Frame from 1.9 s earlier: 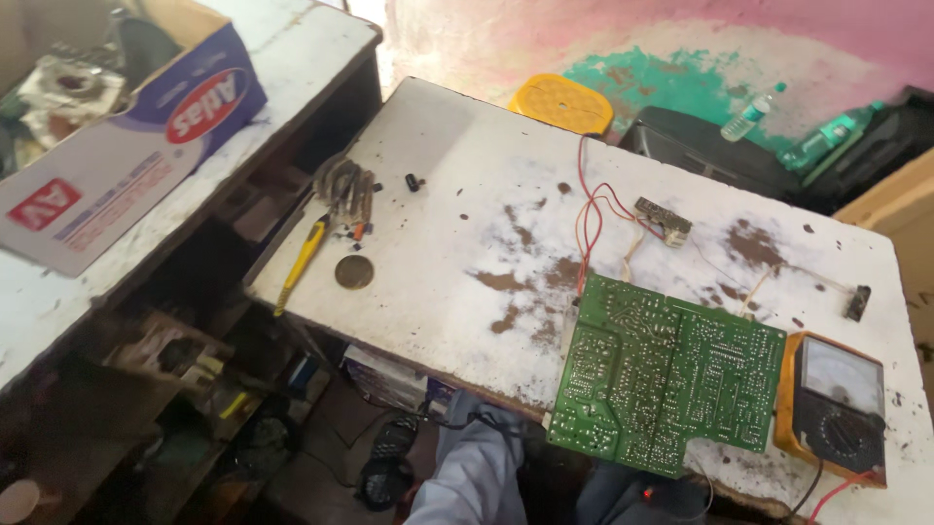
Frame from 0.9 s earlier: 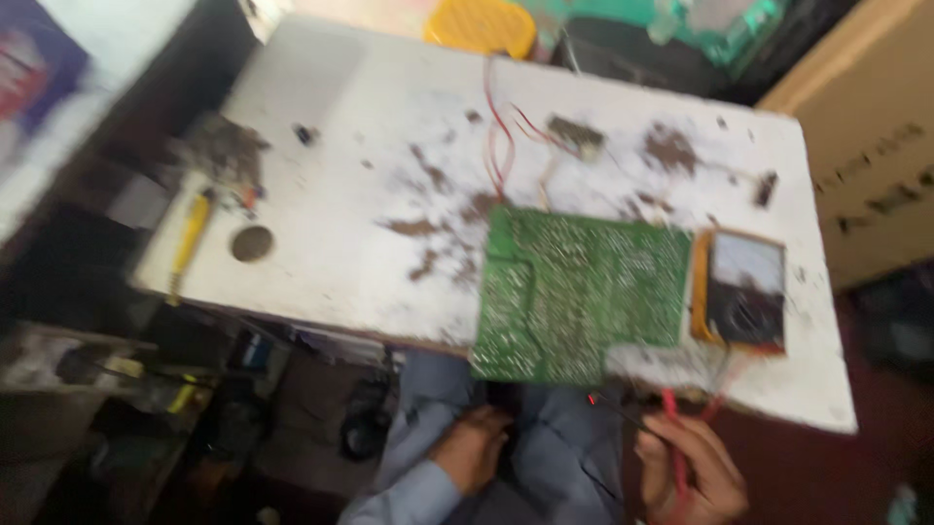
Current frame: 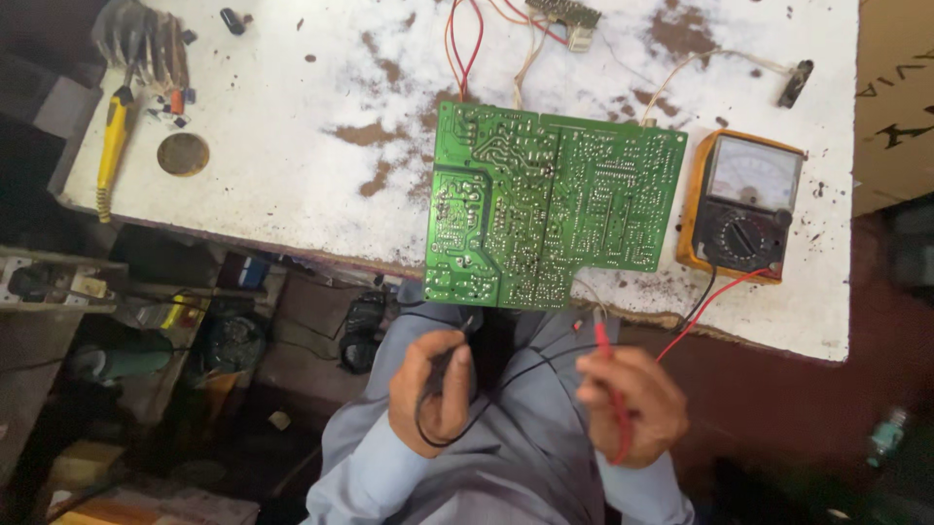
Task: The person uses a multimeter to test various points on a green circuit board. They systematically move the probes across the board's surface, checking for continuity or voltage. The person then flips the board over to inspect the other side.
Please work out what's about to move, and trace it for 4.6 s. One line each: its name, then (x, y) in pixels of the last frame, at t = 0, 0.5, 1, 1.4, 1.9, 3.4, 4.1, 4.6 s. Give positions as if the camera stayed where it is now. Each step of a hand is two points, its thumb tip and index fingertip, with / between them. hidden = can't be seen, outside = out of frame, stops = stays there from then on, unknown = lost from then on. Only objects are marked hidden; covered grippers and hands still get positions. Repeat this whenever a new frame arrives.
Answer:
red multimeter probe: (606, 354) (649, 331) (640, 324) (635, 319) (624, 313) (541, 275) (549, 258) (543, 203)
black multimeter probe: (439, 370) (473, 333) (482, 324) stops
left hand: (464, 351)/(458, 335) (494, 310)/(492, 290) (499, 305)/(495, 286) (501, 305)/(498, 290) (498, 308)/(499, 293) stops
right hand: (581, 386)/(591, 361) (660, 343)/(669, 332) (648, 334)/(657, 323) (644, 325)/(652, 314) (628, 325)/(641, 313) (540, 287)/(553, 279) (552, 274)/(563, 264) (538, 235)/(553, 216)

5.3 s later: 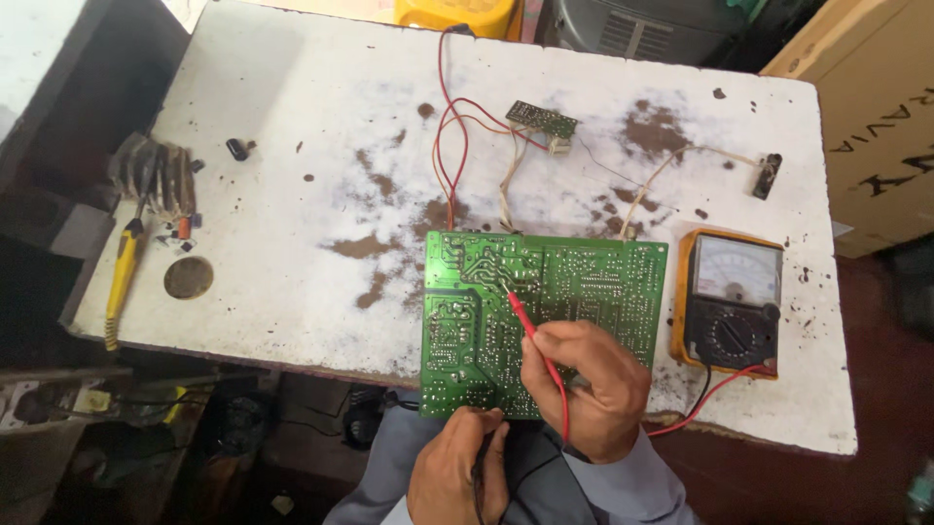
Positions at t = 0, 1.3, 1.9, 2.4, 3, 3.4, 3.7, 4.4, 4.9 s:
red multimeter probe: (522, 316) (467, 282) (466, 292) (467, 293) (459, 290) (462, 282) (465, 281) stops
right hand: (528, 342)/(545, 339) (468, 301)/(477, 293) (470, 312)/(479, 305) (468, 314)/(478, 307) (462, 312)/(471, 304) (464, 303)/(473, 294) (468, 303)/(477, 295) stops

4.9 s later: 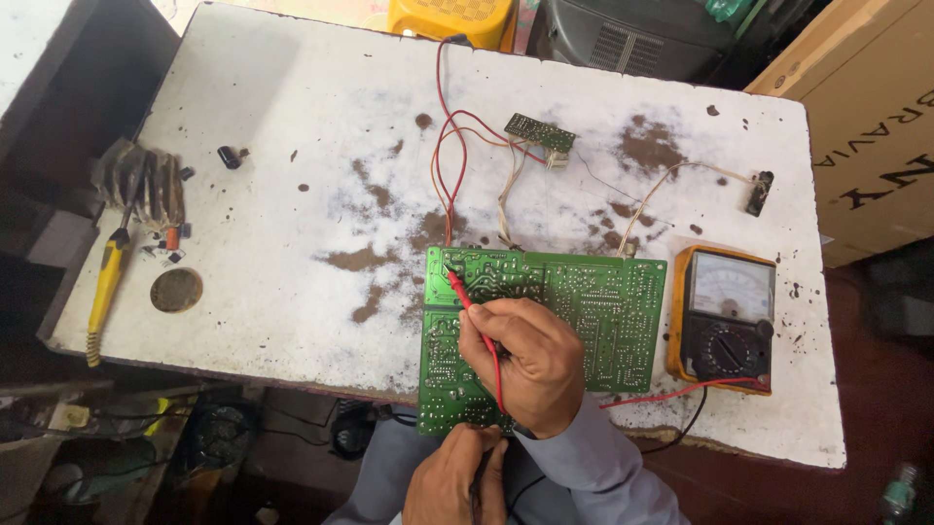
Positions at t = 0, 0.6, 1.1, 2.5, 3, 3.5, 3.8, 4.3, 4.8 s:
red multimeter probe: (463, 295) (463, 295) (466, 300) (556, 304) (592, 310) (590, 313) (590, 317) (588, 323) (596, 325)
right hand: (463, 319)/(475, 311) (465, 320)/(477, 312) (468, 323)/(481, 316) (555, 325)/(571, 322) (598, 331)/(610, 332) (597, 335)/(611, 337) (597, 338)/(609, 340) (594, 344)/(607, 346) (602, 347)/(616, 348)

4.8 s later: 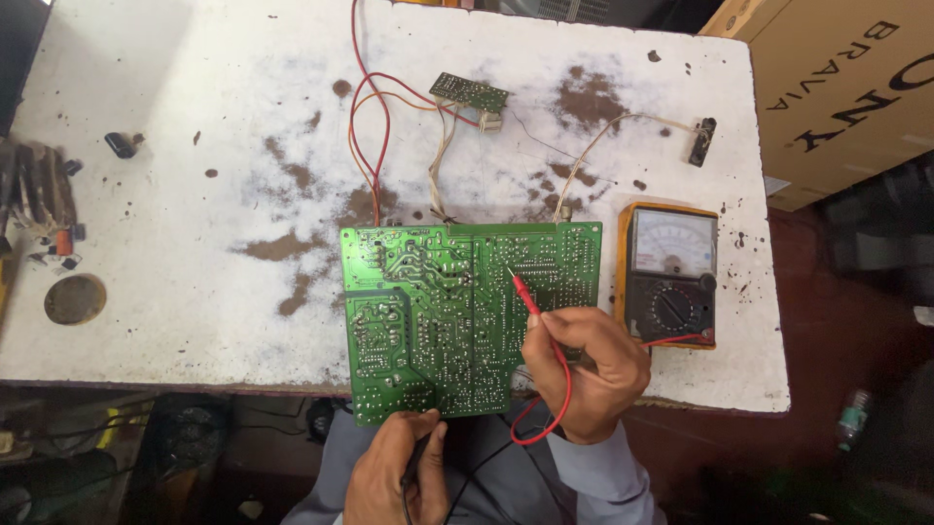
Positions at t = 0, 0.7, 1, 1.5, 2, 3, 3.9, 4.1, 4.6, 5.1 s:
red multimeter probe: (527, 298) (525, 306) (523, 310) (525, 316) (522, 319) (520, 322) (510, 316) (508, 318) (528, 319) (525, 318)
large green circuit board: (470, 319) (469, 321) (470, 320) (469, 319) (469, 318) (453, 326) (441, 330) (445, 328) (452, 324) (454, 322)
right hand: (534, 320)/(547, 321) (532, 327)/(545, 329) (532, 332)/(545, 334) (534, 339)/(546, 341) (532, 340)/(543, 343) (533, 344)/(547, 349) (513, 330)/(526, 327) (508, 330)/(521, 328) (528, 334)/(543, 328) (525, 333)/(538, 332)

